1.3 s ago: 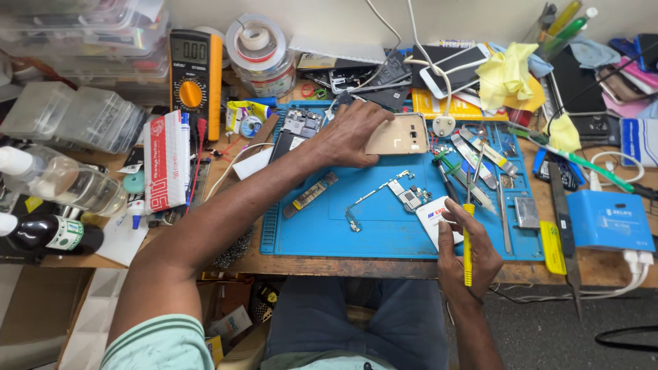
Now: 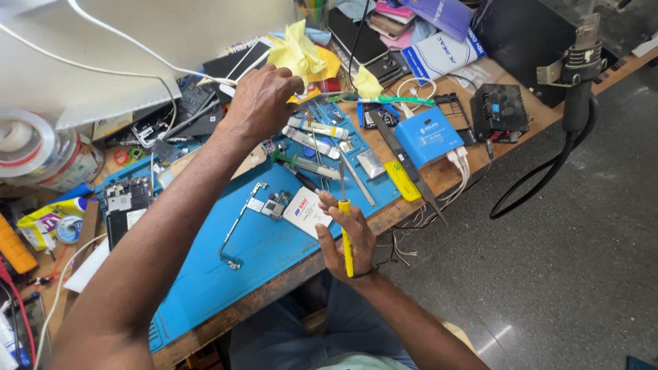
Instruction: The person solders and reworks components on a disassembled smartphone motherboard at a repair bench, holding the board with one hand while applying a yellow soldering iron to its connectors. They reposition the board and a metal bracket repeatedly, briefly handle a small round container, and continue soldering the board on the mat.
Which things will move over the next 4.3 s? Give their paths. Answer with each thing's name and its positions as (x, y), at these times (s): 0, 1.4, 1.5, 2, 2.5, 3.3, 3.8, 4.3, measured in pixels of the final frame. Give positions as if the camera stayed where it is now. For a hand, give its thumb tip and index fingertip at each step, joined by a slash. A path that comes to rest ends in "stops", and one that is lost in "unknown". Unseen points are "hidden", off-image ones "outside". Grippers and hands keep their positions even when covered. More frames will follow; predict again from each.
yellow soldering iron: (345, 228) (335, 227) (346, 230) (355, 227) (354, 226) (350, 224) (236, 168) (254, 214)
green and white toothbrush: (391, 100) (391, 100) (391, 100) (392, 84) (358, 96) stops
left hand: (294, 109)/(297, 94) (297, 84)/(314, 80) (330, 91)/(333, 89) (370, 77)/(383, 74) (347, 62)/(365, 62) (131, 320)/(119, 302) outside (131, 302)/(92, 279)
right hand: (318, 225)/(332, 207) (313, 228)/(322, 216) (319, 232)/(337, 216) (322, 230)/(349, 212) (321, 230)/(346, 212) (339, 221)/(341, 197) (242, 193)/(218, 172) (245, 238)/(227, 218)

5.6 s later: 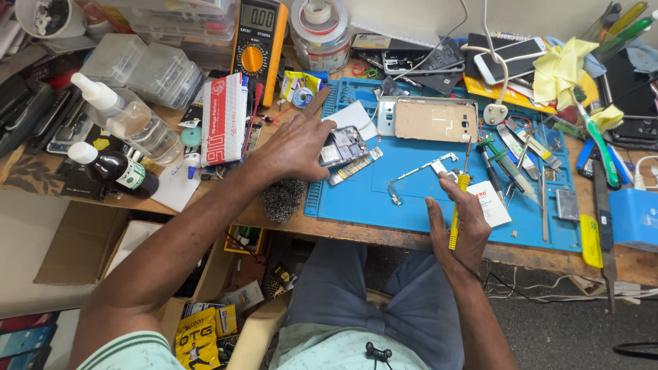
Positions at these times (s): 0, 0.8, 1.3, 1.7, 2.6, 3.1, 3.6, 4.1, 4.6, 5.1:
yellow soldering iron: (460, 197) (459, 198) (461, 197) (472, 198) (471, 196) (435, 212) (461, 206) (502, 211) (475, 227) (477, 222)
black disassembled phone frame: (334, 149) (337, 132) (340, 131) (329, 137) stops
small round teal spool container: (191, 136) (191, 136) (191, 136) (191, 136) (264, 155) (310, 167) (382, 215) (346, 200) hidden hidden
left hand: (318, 173)/(327, 126) (319, 159)/(327, 115) (329, 161)/(337, 104) (286, 133)/(288, 109) (175, 124)/(177, 107) (293, 160)/(299, 146) (410, 209)/(406, 196) (374, 195)/(370, 192) (379, 187)/(385, 184) (391, 187)/(397, 181)
right hand: (427, 200)/(445, 179) (427, 201)/(444, 181) (432, 200)/(445, 180) (441, 197)/(453, 182) (440, 198)/(453, 181) (401, 206)/(417, 185) (425, 202)/(442, 187) (466, 200)/(482, 189) (468, 217)/(467, 202) (484, 233)/(468, 212)

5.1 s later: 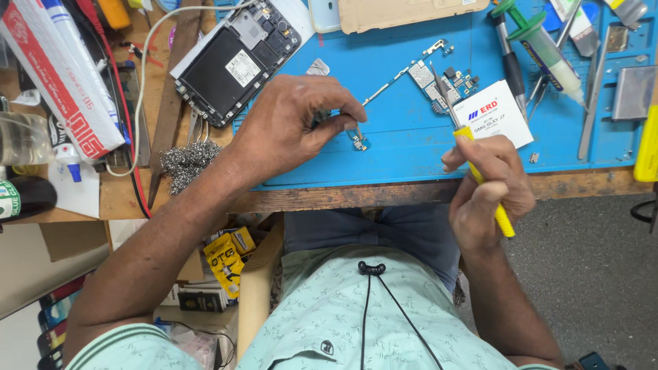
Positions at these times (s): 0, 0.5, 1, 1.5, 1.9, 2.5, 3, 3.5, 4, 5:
yellow soldering iron: (477, 162) (483, 187) (452, 186) (444, 185) (442, 185) (442, 182) (444, 181) (445, 181) (436, 192) (438, 193)
right hand: (487, 182)/(466, 143) (463, 183)/(468, 168) (427, 172)/(429, 162) (420, 174)/(421, 164) (417, 173)/(419, 163) (417, 172)/(419, 162) (419, 170)/(420, 159) (420, 172)/(421, 161) (413, 184)/(415, 169) (415, 185)/(417, 172)

